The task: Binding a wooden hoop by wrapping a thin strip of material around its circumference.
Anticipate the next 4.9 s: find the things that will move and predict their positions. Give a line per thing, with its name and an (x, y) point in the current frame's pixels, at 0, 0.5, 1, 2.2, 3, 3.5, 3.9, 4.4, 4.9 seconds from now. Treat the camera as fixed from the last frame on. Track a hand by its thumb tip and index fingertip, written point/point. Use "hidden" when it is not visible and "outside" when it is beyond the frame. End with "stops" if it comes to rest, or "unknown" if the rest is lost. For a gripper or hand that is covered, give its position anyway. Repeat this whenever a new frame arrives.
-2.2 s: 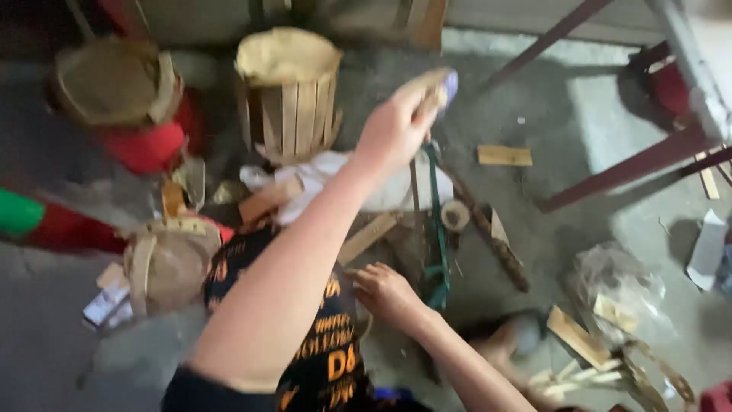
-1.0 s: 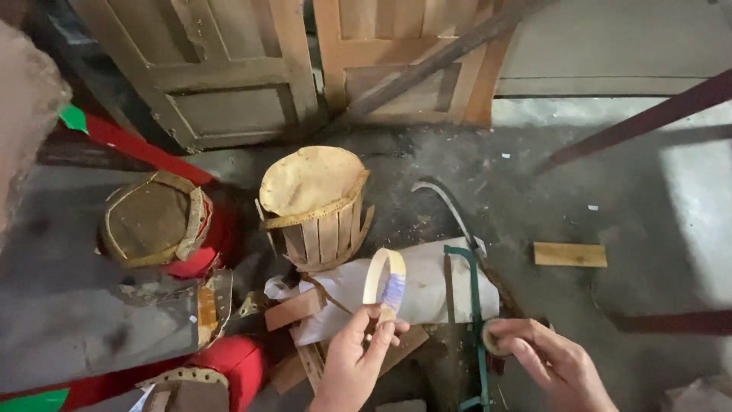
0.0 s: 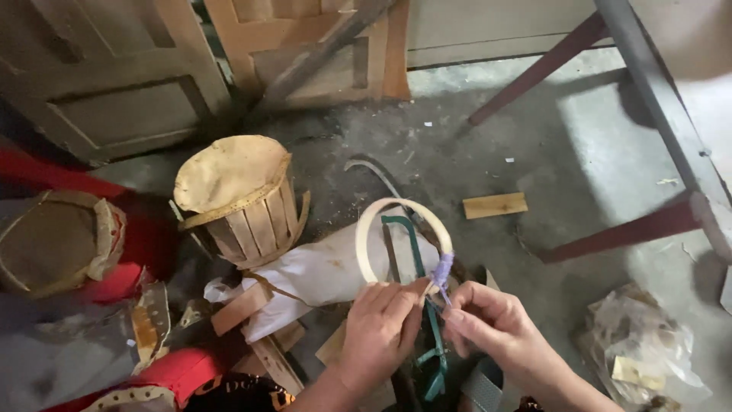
pale wooden hoop: (404, 248) (437, 267) (480, 308) (448, 269) (459, 274) (457, 270) (429, 251) (419, 246) (428, 251)
thin purple binding strip: (441, 277) (445, 258) (468, 282) (464, 284) (460, 273) (456, 265) (467, 283) (461, 272) (457, 273)
left hand: (419, 306)/(427, 285) (422, 293)/(433, 295) (434, 295)/(448, 311) (448, 311)/(444, 310) (439, 304)/(449, 305) (437, 291)/(447, 302) (444, 298)/(435, 297) (434, 291)/(428, 296) (438, 298)/(432, 299)
right hand: (453, 317)/(452, 323) (544, 341)/(521, 337) (478, 314)/(456, 273) (463, 306)/(451, 297) (472, 293)/(467, 286) (466, 303)/(464, 308) (491, 302)/(491, 316) (495, 285)/(484, 293) (455, 311)/(448, 286)

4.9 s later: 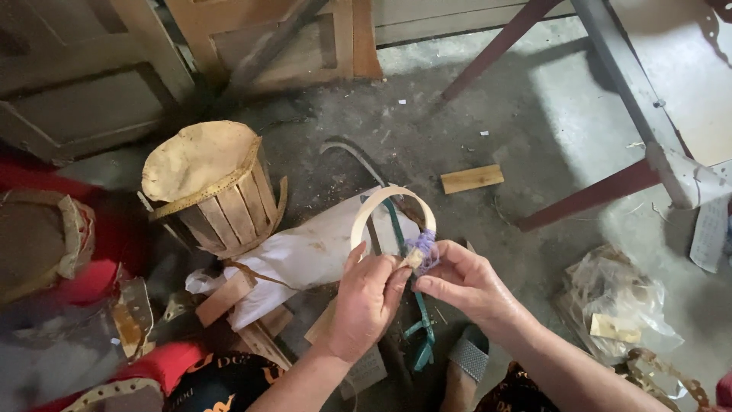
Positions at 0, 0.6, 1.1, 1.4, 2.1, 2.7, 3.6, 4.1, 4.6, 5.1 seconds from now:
pale wooden hoop: (392, 229) (383, 230) (381, 227) (379, 229) (405, 240) (392, 237) (421, 243) (422, 258) (434, 263) (439, 268)
thin purple binding strip: (423, 247) (420, 241) (423, 250) (417, 243) (423, 243) (426, 253) (423, 252) (416, 244) stops
left hand: (405, 273)/(400, 275) (397, 270)/(396, 275) (402, 271)/(400, 264) (403, 266)/(400, 255) (402, 269)/(406, 272) (411, 271)/(404, 280) (413, 272)/(404, 265) (402, 253)/(396, 237) (389, 244)/(391, 233) (395, 247)/(405, 220)
right hand: (422, 284)/(415, 261) (453, 261)/(453, 254) (434, 290)/(437, 286) (448, 273)/(442, 271) (453, 257)/(455, 210) (458, 272)/(455, 261) (421, 276)/(417, 268) (425, 274)/(427, 270) (417, 278)/(418, 240) (417, 275)/(417, 270)

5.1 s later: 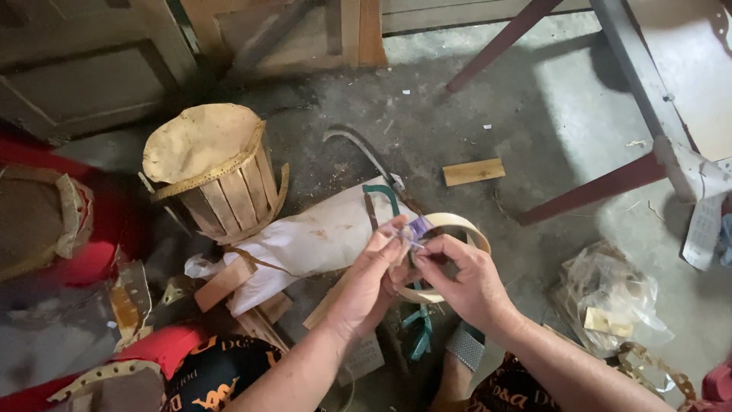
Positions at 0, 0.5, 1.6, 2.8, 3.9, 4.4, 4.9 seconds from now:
pale wooden hoop: (440, 256) (396, 222) (421, 243) (451, 279) (377, 211) (425, 226) (433, 240)
thin purple binding strip: (415, 230) (424, 231) (415, 220) (432, 236) (420, 233) (457, 258) (452, 245)
left hand: (398, 234)/(407, 209) (407, 246)/(405, 240) (392, 233)/(381, 224) (413, 244)/(413, 244) (397, 239)/(396, 239) (433, 274)/(421, 267) (443, 287)/(440, 280)
right hand: (417, 264)/(417, 259) (469, 253)/(462, 275) (454, 251)/(440, 236) (441, 252)/(437, 221) (447, 278)/(438, 289) (468, 230)/(481, 212) (451, 226)/(454, 218)

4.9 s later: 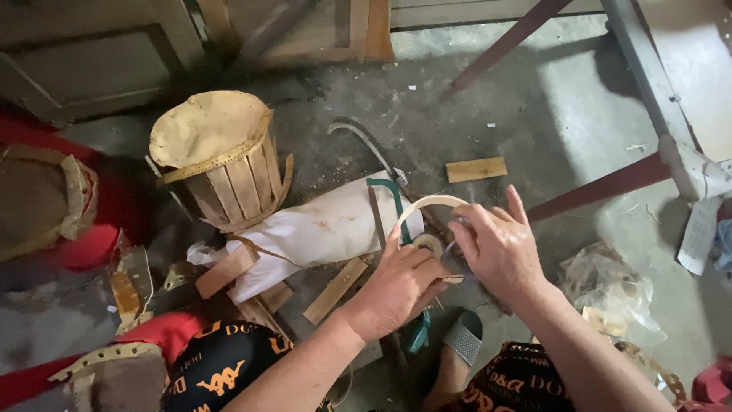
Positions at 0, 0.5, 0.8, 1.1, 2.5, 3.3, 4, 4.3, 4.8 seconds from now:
pale wooden hoop: (438, 237) (435, 226) (439, 224) (405, 207) (415, 224) (368, 188) (428, 231) (437, 236) (428, 220)
thin purple binding strip: (457, 243) (430, 217) (436, 224) (417, 209) (417, 207) (417, 207) (423, 205) (429, 209) (426, 212)
left hand: (448, 284)/(445, 277) (413, 232)/(414, 235) (428, 237)/(427, 243) (404, 224)/(404, 234) (400, 222)/(399, 224) (382, 211)/(381, 205) (409, 224)/(412, 228) (413, 228)/(418, 230) (414, 230)/(414, 236)
right hand: (456, 224)/(460, 216) (435, 247)/(431, 241) (420, 251)/(424, 259) (436, 242)/(432, 251) (434, 251)/(430, 259) (457, 272)/(450, 279) (459, 249)/(454, 242) (432, 254)/(437, 196) (429, 249)/(425, 221)

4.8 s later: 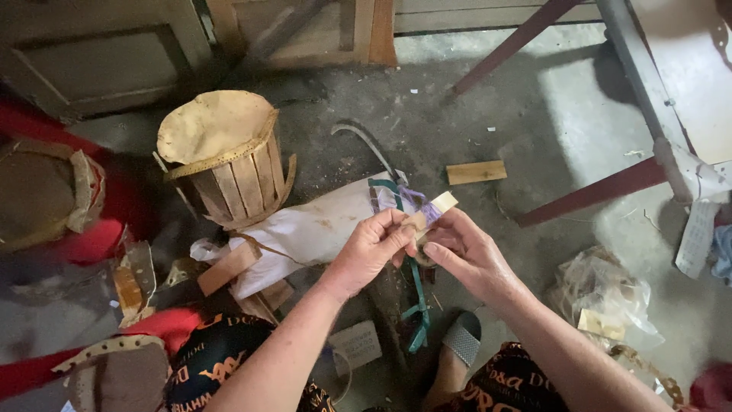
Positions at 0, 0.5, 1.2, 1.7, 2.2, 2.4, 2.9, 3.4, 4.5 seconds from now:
pale wooden hoop: (428, 217) (427, 213) (418, 208) (404, 196) (393, 193) (408, 203) (431, 235) (442, 232) (411, 216)
thin purple binding strip: (426, 209) (433, 215) (436, 221) (431, 218) (435, 234) (455, 236) (444, 229) (430, 211) (445, 251)
left hand: (414, 226)/(414, 232) (421, 232)/(424, 232) (420, 248)/(424, 240) (420, 232)/(411, 234) (410, 234)/(405, 230) (417, 244)/(411, 244) (430, 255)/(422, 265) (413, 223)/(412, 233) (417, 252)/(412, 252)
right hand: (428, 246)/(425, 218) (426, 232)/(424, 239) (436, 226)/(431, 225) (440, 234)/(440, 235) (463, 249)/(458, 251) (502, 238)/(488, 246) (492, 213)/(484, 207) (441, 247)/(435, 219) (557, 225)/(529, 222)

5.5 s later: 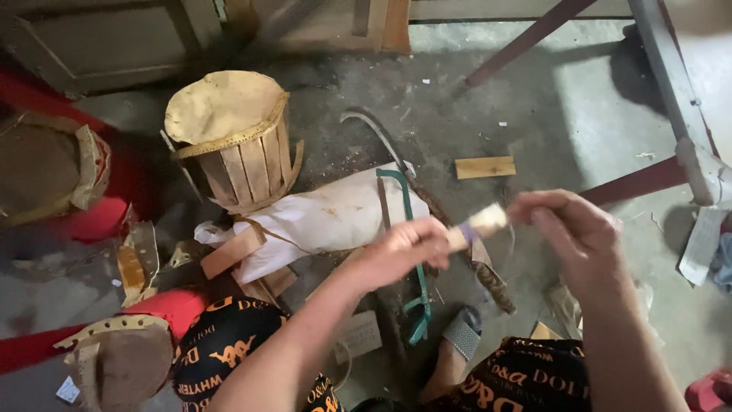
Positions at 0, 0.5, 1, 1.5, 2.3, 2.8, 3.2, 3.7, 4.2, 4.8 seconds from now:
pale wooden hoop: (472, 230) (466, 228) (465, 228) (446, 209) (406, 199) (459, 225) (465, 222) (419, 183) (362, 176) (457, 256)
thin purple binding strip: (469, 233) (447, 203) (451, 209) (441, 197) (466, 224) (456, 222) (447, 211) (433, 201) (488, 188) (466, 267)
left hand: (443, 246)/(450, 246) (431, 217)/(434, 223) (434, 221)/(437, 228) (423, 209)/(426, 216) (413, 232)/(409, 234) (434, 237)/(440, 241) (429, 223)/(431, 228) (411, 204)/(411, 212) (376, 201)/(373, 202) (440, 270)/(438, 277)
right hand: (536, 216)/(523, 199) (447, 233)/(440, 198) (460, 223)/(453, 215) (447, 238)/(452, 239) (623, 224)/(582, 214) (518, 223)/(511, 209) (449, 240)/(446, 213) (454, 238)/(449, 240) (662, 222)/(650, 224) (507, 222)/(507, 188)

